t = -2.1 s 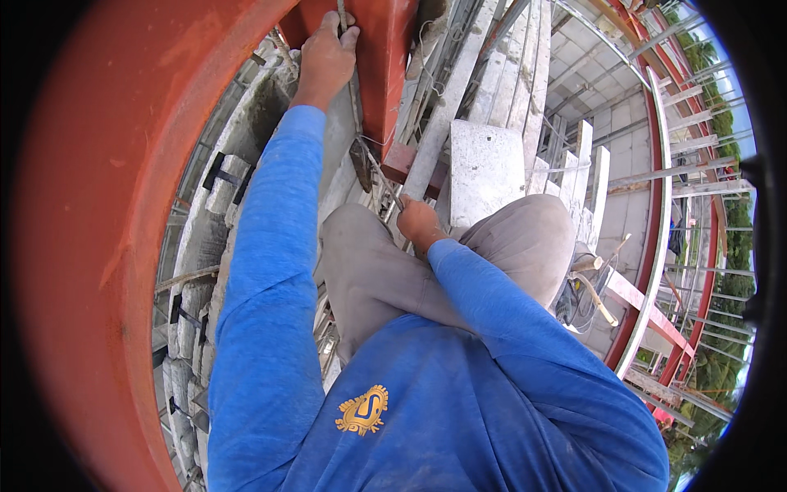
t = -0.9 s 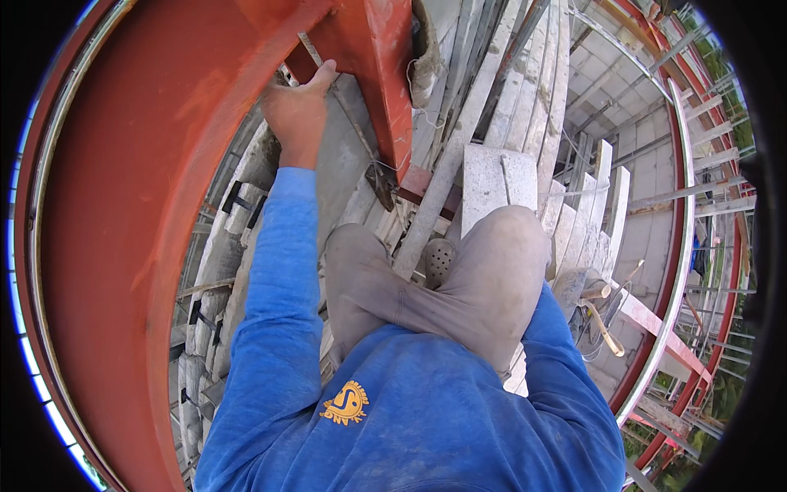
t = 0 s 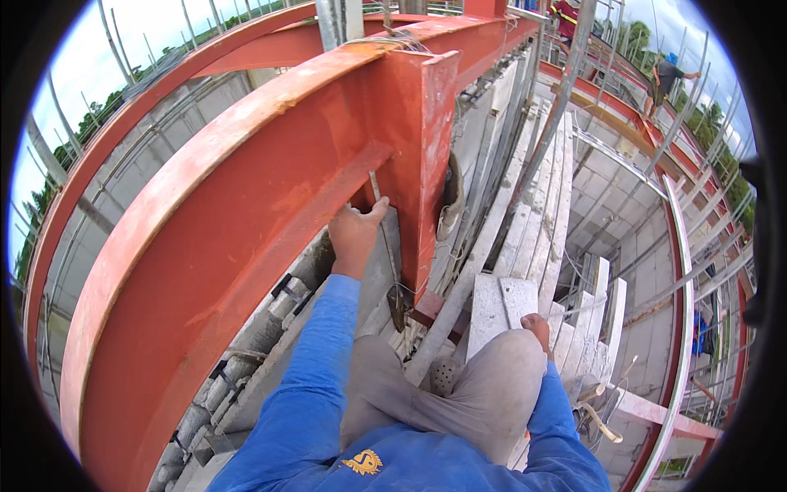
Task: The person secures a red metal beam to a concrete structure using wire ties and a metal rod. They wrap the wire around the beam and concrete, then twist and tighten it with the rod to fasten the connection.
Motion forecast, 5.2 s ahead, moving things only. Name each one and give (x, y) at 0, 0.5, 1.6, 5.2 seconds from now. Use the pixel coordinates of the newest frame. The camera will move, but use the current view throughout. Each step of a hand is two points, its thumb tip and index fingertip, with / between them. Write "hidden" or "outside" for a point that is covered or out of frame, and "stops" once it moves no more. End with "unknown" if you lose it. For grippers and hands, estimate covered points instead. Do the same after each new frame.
left hand: (385, 203)/(350, 189) (386, 215)/(342, 199) (165, 50)/(158, 47) (427, 300)/(436, 296)
right hand: (522, 319)/(525, 320) (439, 226)/(444, 224) (389, 96)/(417, 58) (451, 323)/(452, 332)

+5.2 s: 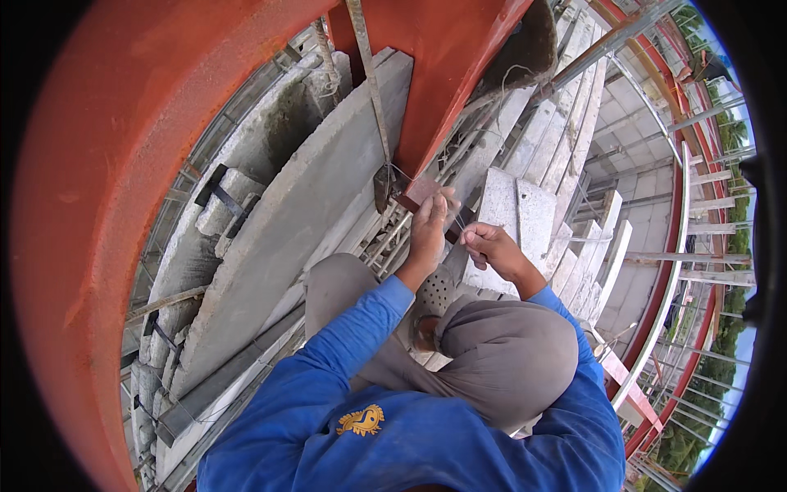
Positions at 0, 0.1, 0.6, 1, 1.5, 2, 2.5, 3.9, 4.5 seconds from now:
thin tie wire: (457, 220) (446, 222) (445, 221) (431, 230) (434, 244) (431, 244) (432, 232) (397, 172) (389, 175)
left hand: (442, 194)/(452, 190) (434, 194)/(446, 191) (429, 209)/(436, 213) (429, 219)/(434, 223) (434, 232)/(445, 231) (437, 241)/(439, 248) (429, 230)/(434, 233) (404, 179)/(409, 177) (397, 181)/(399, 179)
right hand: (468, 231)/(466, 244) (457, 233)/(457, 244) (462, 228)/(461, 228) (440, 224)/(433, 217) (447, 217)/(447, 223) (435, 229)/(437, 232) (439, 216)/(440, 218) (522, 271)/(535, 266) (524, 270)/(534, 264)

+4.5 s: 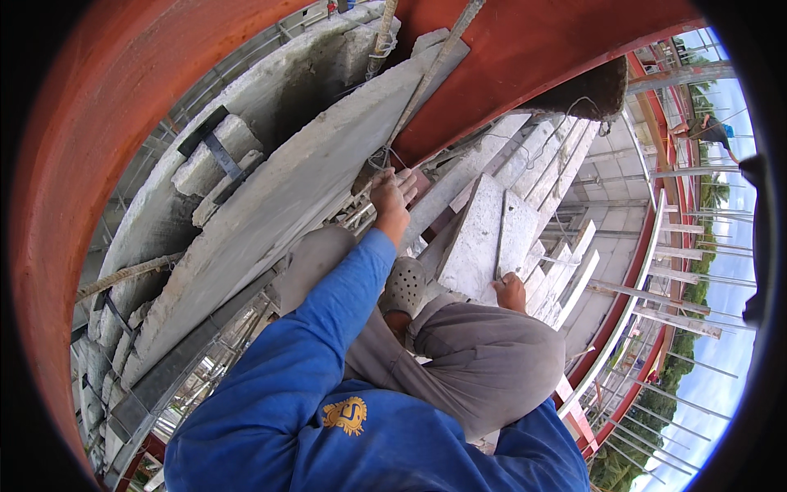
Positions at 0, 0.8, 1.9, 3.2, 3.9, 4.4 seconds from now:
metal rod tool with looped handle: (500, 237) (505, 252) (560, 258) (563, 249) (711, 283) (716, 219)
right hand: (495, 284)/(505, 280) (510, 290)/(517, 297) (564, 312)/(569, 316) (566, 305)/(564, 316) (640, 263)/(620, 241) (661, 208)/(614, 179)

